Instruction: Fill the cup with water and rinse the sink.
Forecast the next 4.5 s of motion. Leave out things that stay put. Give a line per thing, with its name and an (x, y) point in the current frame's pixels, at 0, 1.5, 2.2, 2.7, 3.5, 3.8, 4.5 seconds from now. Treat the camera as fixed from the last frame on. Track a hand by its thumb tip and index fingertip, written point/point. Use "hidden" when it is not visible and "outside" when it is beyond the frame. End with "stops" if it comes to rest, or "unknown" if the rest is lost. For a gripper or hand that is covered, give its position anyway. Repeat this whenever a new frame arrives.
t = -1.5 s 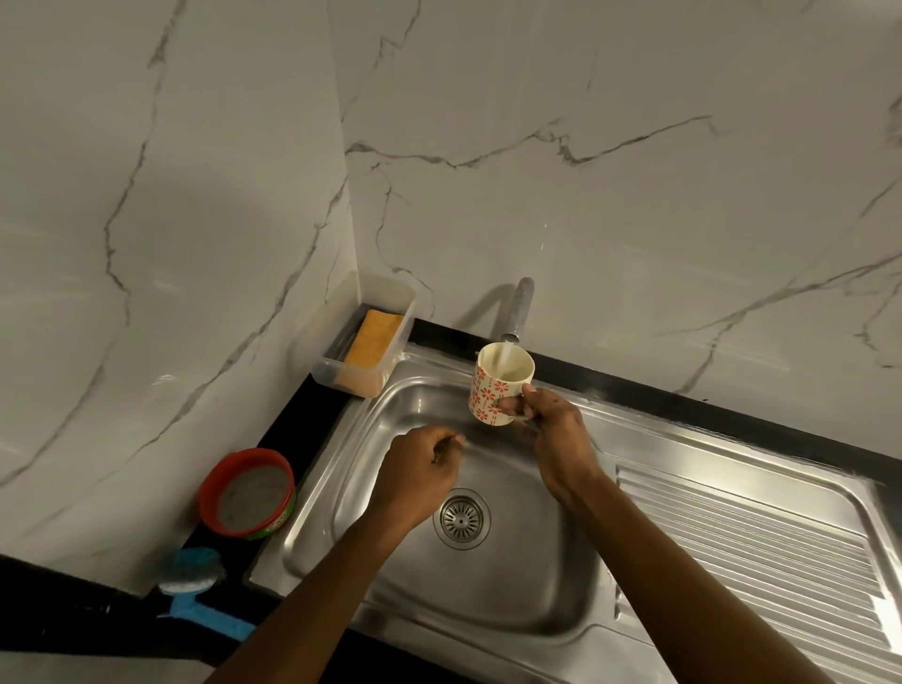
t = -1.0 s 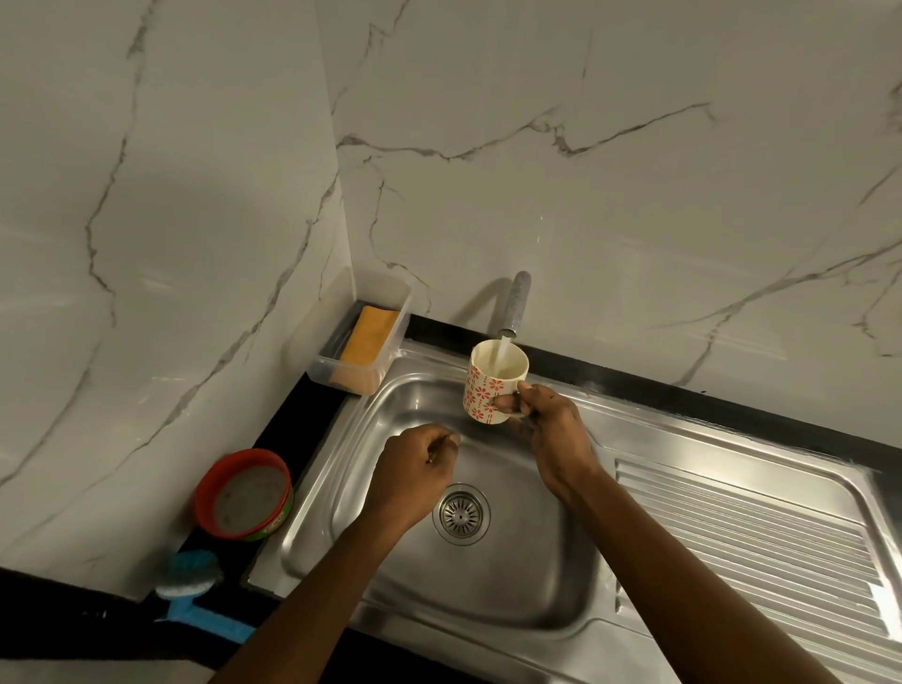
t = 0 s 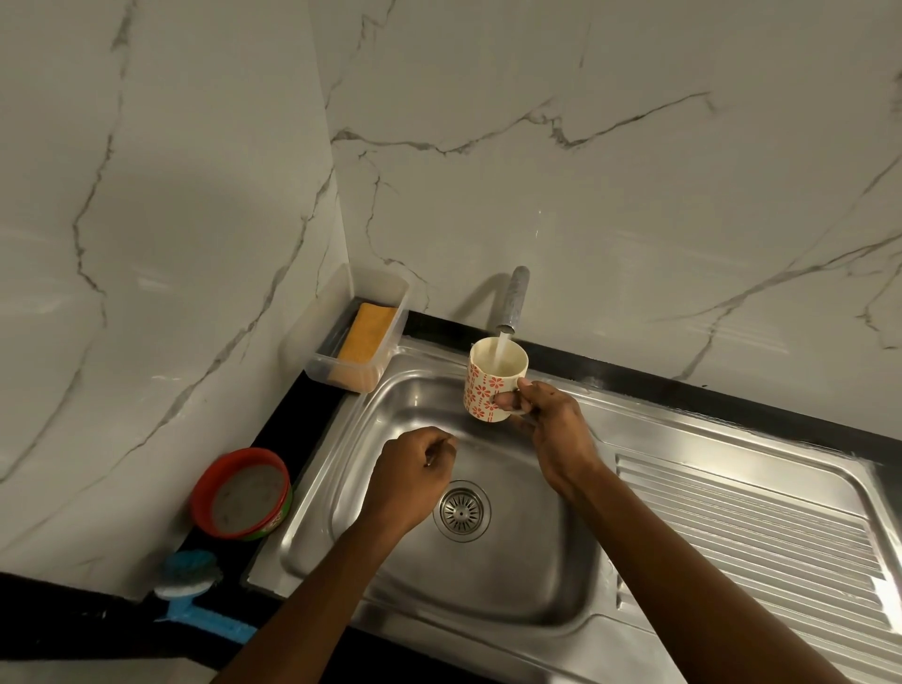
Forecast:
cream mug with red flower pattern: (495, 379) (450, 502) (466, 525) (483, 537) (545, 530) (522, 554) (534, 435)
left hand: (451, 440)/(457, 450) (379, 498)/(389, 499) (343, 518)/(363, 510) (421, 568)/(412, 583) (452, 545)/(459, 545) (452, 538)/(460, 538) (436, 526)/(446, 527)
right hand: (523, 384)/(502, 400) (471, 501)/(463, 510) (476, 511)/(476, 525) (492, 526)/(494, 521) (547, 534)/(541, 523) (533, 555)/(517, 551) (545, 419)/(542, 425)

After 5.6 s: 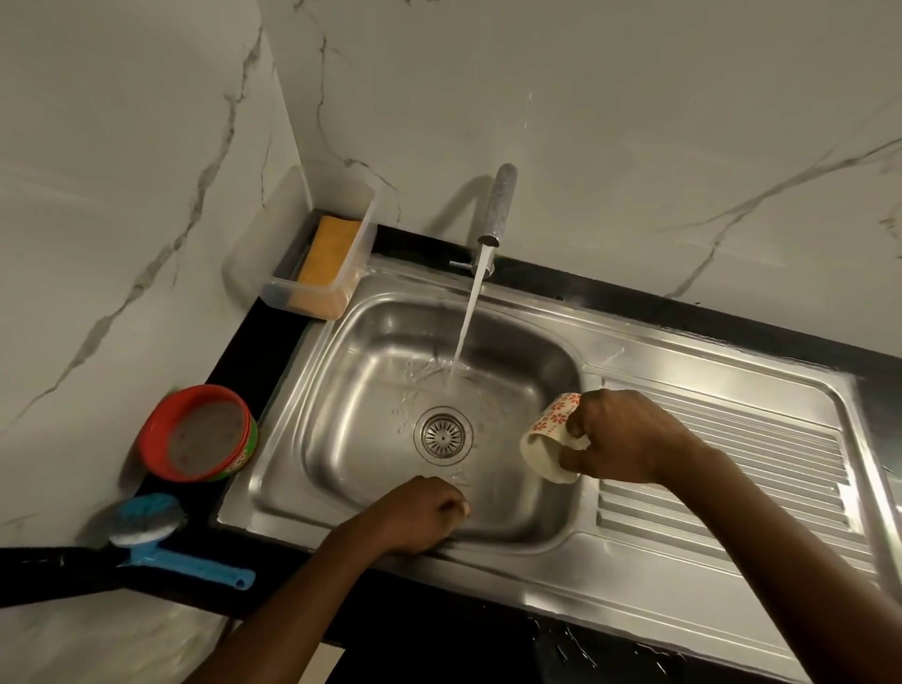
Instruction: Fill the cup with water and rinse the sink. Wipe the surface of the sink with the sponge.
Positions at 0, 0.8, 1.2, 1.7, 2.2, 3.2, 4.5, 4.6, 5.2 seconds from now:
cream mug with red flower pattern: (554, 439) (545, 451) (512, 448) (493, 412) (504, 413) (361, 327) (255, 336) stops
left hand: (465, 506)/(463, 517) (456, 460)/(458, 466) (436, 367)/(448, 369) (449, 269)/(449, 262) (469, 271)/(476, 241) (276, 337)/(293, 337) (260, 359)/(272, 362) (249, 354)/(273, 364) (247, 361)/(270, 368)
right hand: (555, 452)/(563, 426) (573, 457)/(597, 475) (548, 446)/(552, 479) (524, 411)/(518, 439) (536, 413)/(526, 443) (377, 317)/(372, 346) (282, 212)/(286, 228) (300, 227)/(291, 218) (277, 241)/(294, 237)

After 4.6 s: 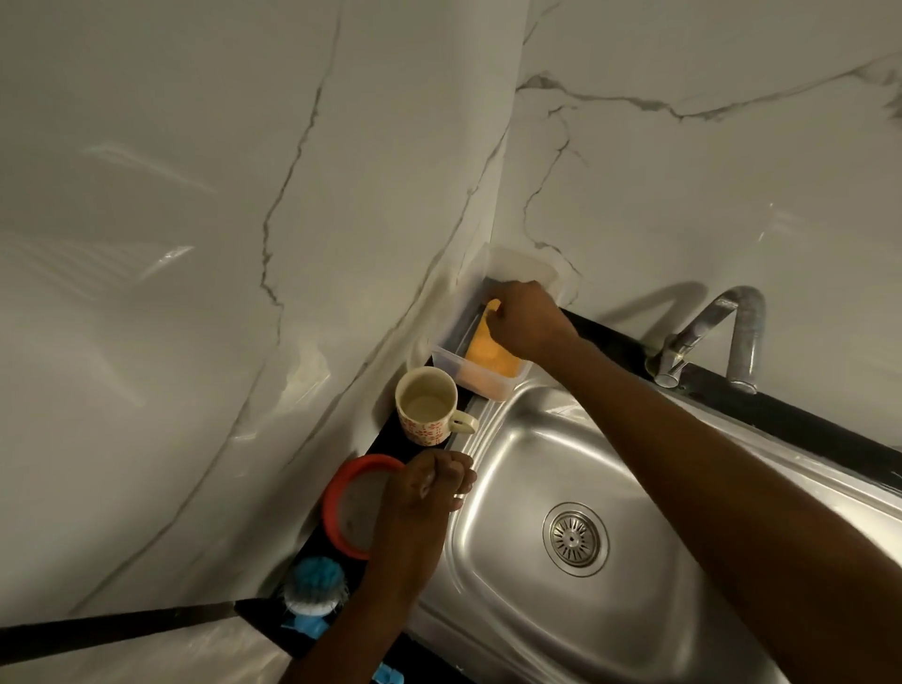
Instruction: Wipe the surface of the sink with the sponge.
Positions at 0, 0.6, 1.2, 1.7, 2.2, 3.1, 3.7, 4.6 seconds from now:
orange sponge cloth: (492, 348) (492, 321) (598, 422) (578, 389) (585, 361) (800, 424) (779, 420) outside
left hand: (462, 462)/(474, 470) (450, 462)/(469, 471) (498, 439)/(513, 442) (543, 461)/(554, 464) (575, 485)/(584, 487) (691, 517)/(701, 525) (755, 541)/(777, 547) outside
right hand: (496, 312)/(485, 300) (463, 317)/(478, 313) (632, 397)/(605, 387) (615, 392)/(600, 368) (582, 420)/(586, 365) (774, 463)/(827, 423) (773, 441)/(785, 406) outside

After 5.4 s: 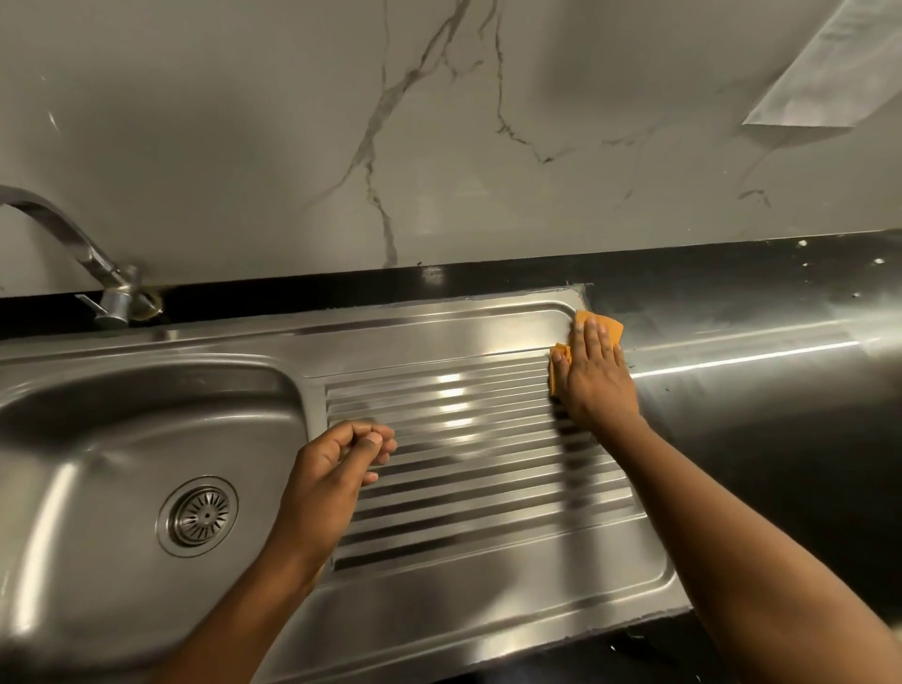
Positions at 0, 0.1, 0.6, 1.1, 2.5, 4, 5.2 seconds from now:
orange sponge cloth: (588, 343) (593, 355) (607, 363) (558, 328) (365, 404) (399, 521) (355, 455)
left hand: (369, 439)/(392, 435) (374, 443)/(396, 438) (397, 436)/(419, 432) (396, 426)/(419, 423) (310, 460)/(333, 453) (327, 457)/(352, 450) (297, 462)/(320, 457)
right hand: (561, 351)/(583, 323) (567, 366)/(587, 336) (646, 335)/(624, 347) (564, 336)/(568, 301) (367, 441)/(363, 401) (468, 453)/(453, 460) (323, 483)/(355, 420)

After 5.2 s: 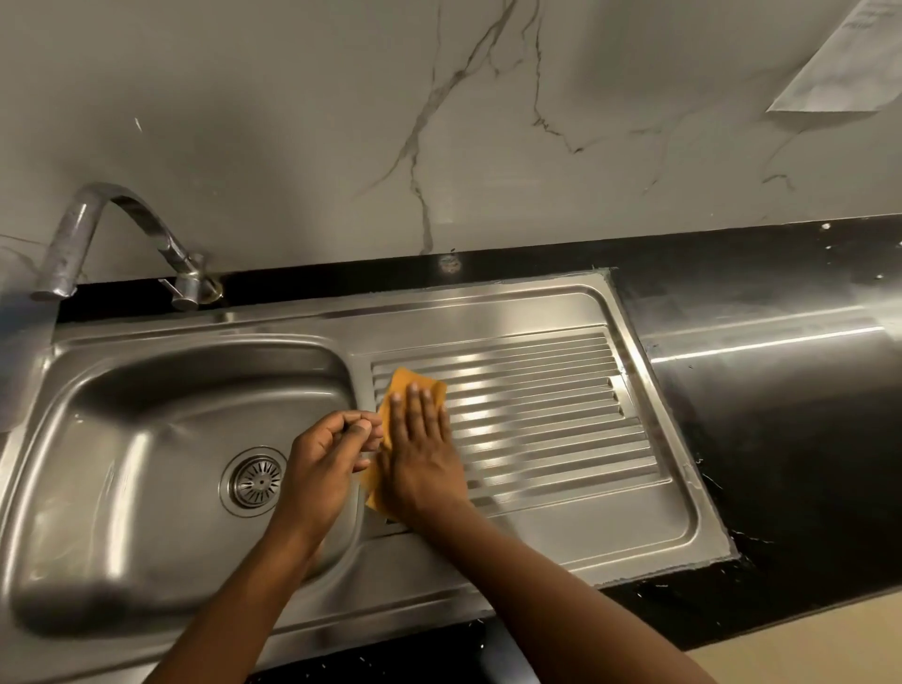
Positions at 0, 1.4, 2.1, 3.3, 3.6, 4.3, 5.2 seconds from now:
orange sponge cloth: (402, 423) (634, 420) (629, 558) (705, 482) (652, 538) (400, 562) (635, 449)
left hand: (360, 423)/(379, 419) (443, 453)/(462, 450) (487, 530)/(513, 533) (547, 533)/(572, 533) (522, 525)/(547, 527) (409, 489)/(436, 488) (435, 498)/(461, 496)
right hand: (374, 448)/(401, 392) (638, 453)/(640, 409) (641, 528)/(627, 522) (726, 528)/(715, 476) (649, 588)/(661, 532) (397, 581)/(395, 582) (617, 483)/(637, 431)

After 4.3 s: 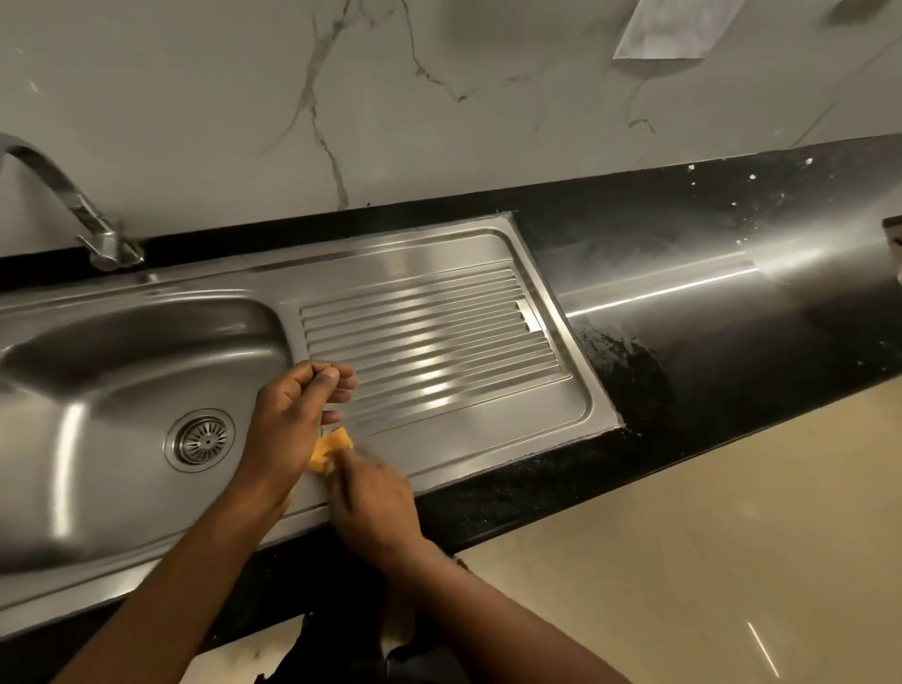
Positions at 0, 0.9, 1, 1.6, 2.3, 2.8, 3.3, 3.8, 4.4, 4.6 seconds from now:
orange sponge cloth: (331, 451) (535, 350) (534, 351) (391, 387) (318, 504) (484, 335) (464, 322) (261, 381) (478, 317) (473, 320)
left hand: (326, 373)/(350, 373) (351, 381)/(373, 378) (345, 384)/(366, 380) (292, 387)/(317, 384) (257, 384)/(284, 376) (294, 379)/(315, 378) (267, 396)/(290, 392) (216, 395)/(240, 391) (214, 402)/(238, 395) (216, 401)/(236, 399)
right hand: (329, 465)/(329, 471) (522, 378)/(537, 337) (517, 377)/(539, 340) (364, 430)/(394, 380) (288, 479)/(260, 470) (494, 312)/(488, 296) (442, 337)/(471, 304) (271, 411)/(263, 378) (478, 300)/(479, 289) (464, 340)/(479, 322)

